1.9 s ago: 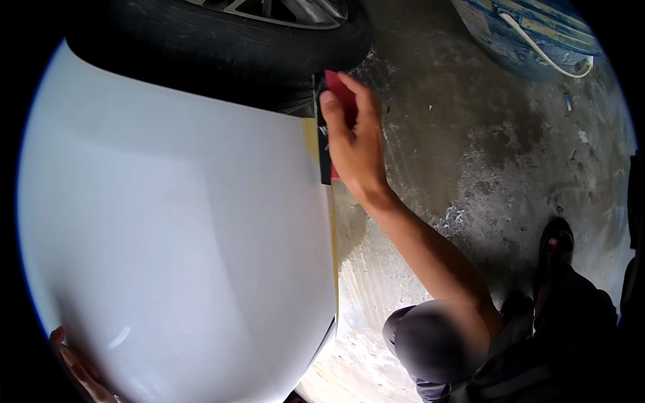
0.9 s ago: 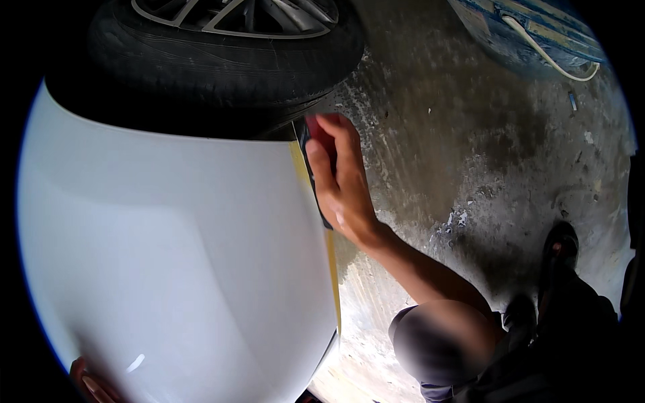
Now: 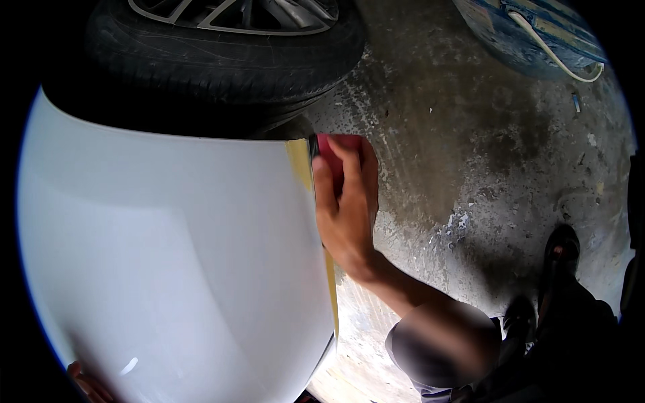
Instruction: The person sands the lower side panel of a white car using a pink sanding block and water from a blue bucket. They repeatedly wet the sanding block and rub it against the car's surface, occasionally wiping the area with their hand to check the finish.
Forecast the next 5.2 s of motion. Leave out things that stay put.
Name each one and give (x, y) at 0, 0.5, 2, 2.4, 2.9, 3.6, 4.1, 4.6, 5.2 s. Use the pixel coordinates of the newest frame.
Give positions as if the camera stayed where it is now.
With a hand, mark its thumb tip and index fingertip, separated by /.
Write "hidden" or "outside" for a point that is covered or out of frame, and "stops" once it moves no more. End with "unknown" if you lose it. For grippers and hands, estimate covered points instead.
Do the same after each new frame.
pink sanding block with black sandpaper: (336, 176) (324, 173) (331, 179) (324, 147) (371, 166) (406, 178) (434, 224) (427, 232) hidden
left hand: (106, 339)/(98, 322) (103, 336)/(95, 319) (96, 351)/(87, 334) (95, 358)/(86, 340) (159, 365)/(131, 338) (363, 201)/(333, 171) (355, 208)/(321, 182) (348, 166)/(316, 135) (399, 220)/(398, 202)
right hand: (316, 164)/(331, 137) (316, 163)/(323, 136) (309, 168)/(322, 134) (299, 133)/(313, 106) (383, 129)/(383, 112) (416, 128)/(408, 102) (445, 193)/(429, 133) (393, 206)/(373, 130) unknown

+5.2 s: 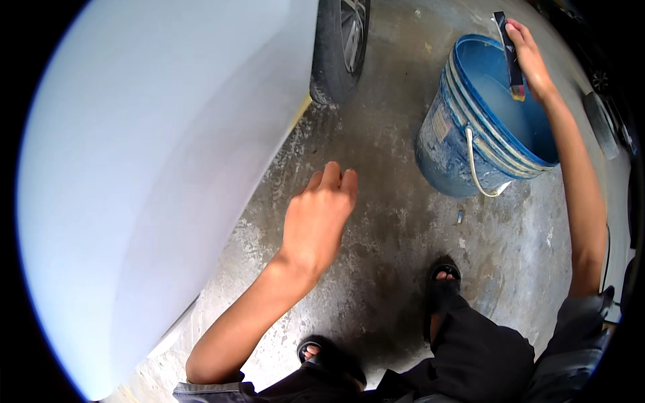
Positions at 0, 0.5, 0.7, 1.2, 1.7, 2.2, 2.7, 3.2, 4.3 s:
pink sanding block with black sandpaper: (511, 56) (505, 84) (502, 93) (496, 112) (491, 114) (492, 116) (492, 118) hidden (307, 156)
left hand: (331, 211)/(346, 193) (514, 99)/(514, 84) (501, 137)/(495, 131) (465, 99)/(454, 97) (274, 174)/(287, 135) (294, 164)/(299, 122) (295, 162)/(299, 114) (277, 206)/(280, 161) (308, 303)/(285, 268)
right hand: (508, 23)/(502, 20) (471, 104)/(466, 96) (473, 111)/(466, 107) (473, 105)/(469, 104) (468, 100)/(464, 95) (492, 130)/(489, 128) (489, 131)/(488, 131) (480, 125)/(483, 127) (319, 125)/(326, 121)

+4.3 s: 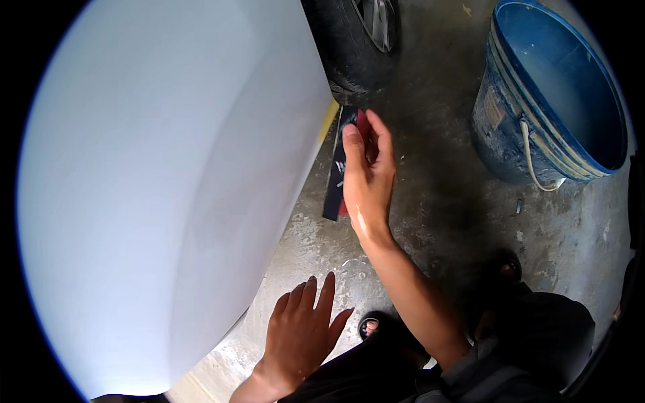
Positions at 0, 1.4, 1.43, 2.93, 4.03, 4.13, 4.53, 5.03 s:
pink sanding block with black sandpaper: (345, 163) (336, 177) (333, 184) (350, 115) (372, 152) (380, 159) (385, 164) (391, 170)
left hand: (351, 314)/(330, 279) (332, 307)/(320, 281) (335, 306)/(323, 280) (332, 313)/(316, 286) (331, 242)/(321, 194) (330, 202)/(324, 151) (334, 193)/(326, 145) (326, 187)/(324, 136)
right hand: (352, 130)/(364, 117) (315, 167)/(338, 149) (316, 163)/(340, 145) (323, 118)/(346, 100) (371, 129)/(383, 119) (381, 136)/(390, 127) (387, 139)/(396, 129) (394, 143)/(399, 135)

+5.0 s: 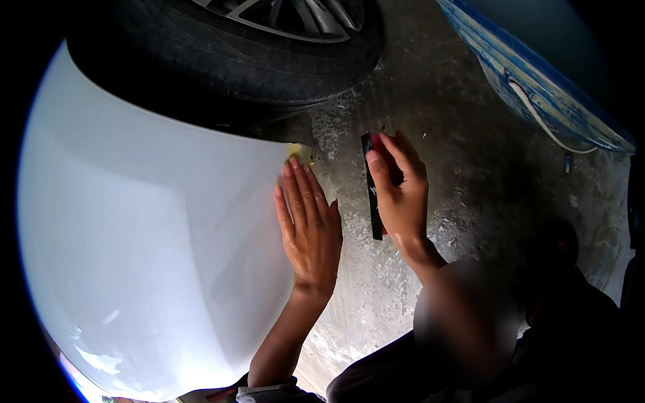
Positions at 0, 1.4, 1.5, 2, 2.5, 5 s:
pink sanding block with black sandpaper: (379, 183) (392, 193) (396, 191) (403, 187) (410, 186) hidden
left hand: (332, 206)/(305, 169) (319, 188)/(305, 142) (313, 187)/(307, 140) (271, 177)/(282, 141) (291, 164)/(294, 149) (312, 302)/(305, 271)
right hand: (374, 154)/(381, 139) (388, 165)/(395, 150) (393, 162)/(401, 148) (403, 157)/(409, 144) (411, 157)/(416, 145) unknown

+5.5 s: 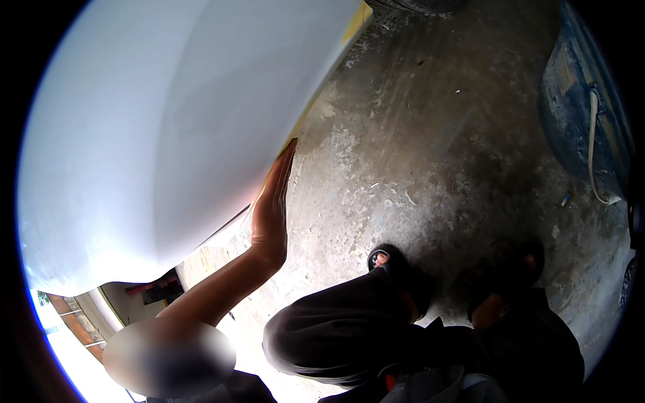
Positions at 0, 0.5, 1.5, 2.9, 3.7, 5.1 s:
left hand: (283, 194)/(293, 153) (316, 174)/(329, 137) (577, 144)/(578, 138) unknown

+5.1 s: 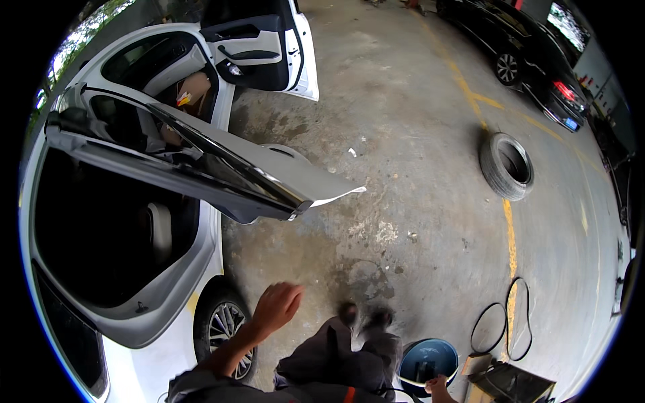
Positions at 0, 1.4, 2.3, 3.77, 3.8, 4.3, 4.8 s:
blue bucket: (428, 367) (365, 250) (363, 249) (389, 132) (390, 130) (378, 80) (339, 72)
white rear car door: (227, 166) (166, 222) (160, 238) (216, 58) (216, 58) hidden hidden
white front car door: (260, 48) (260, 48) (260, 48) (260, 48) (260, 48) (260, 48) (275, 10)
left hand: (301, 305)/(304, 296) (264, 261)/(240, 231) (191, 271)/(172, 269) (318, 64)/(315, 63) (316, 59)/(314, 58) (334, 12)/(332, 10) (303, 18)/(306, 18)
right hand: (439, 378)/(438, 383) (374, 256)/(378, 256) (376, 257)/(381, 259) (394, 143)/(397, 144) (393, 139)/(396, 141) (381, 83)/(383, 83) (344, 74)/(347, 74)

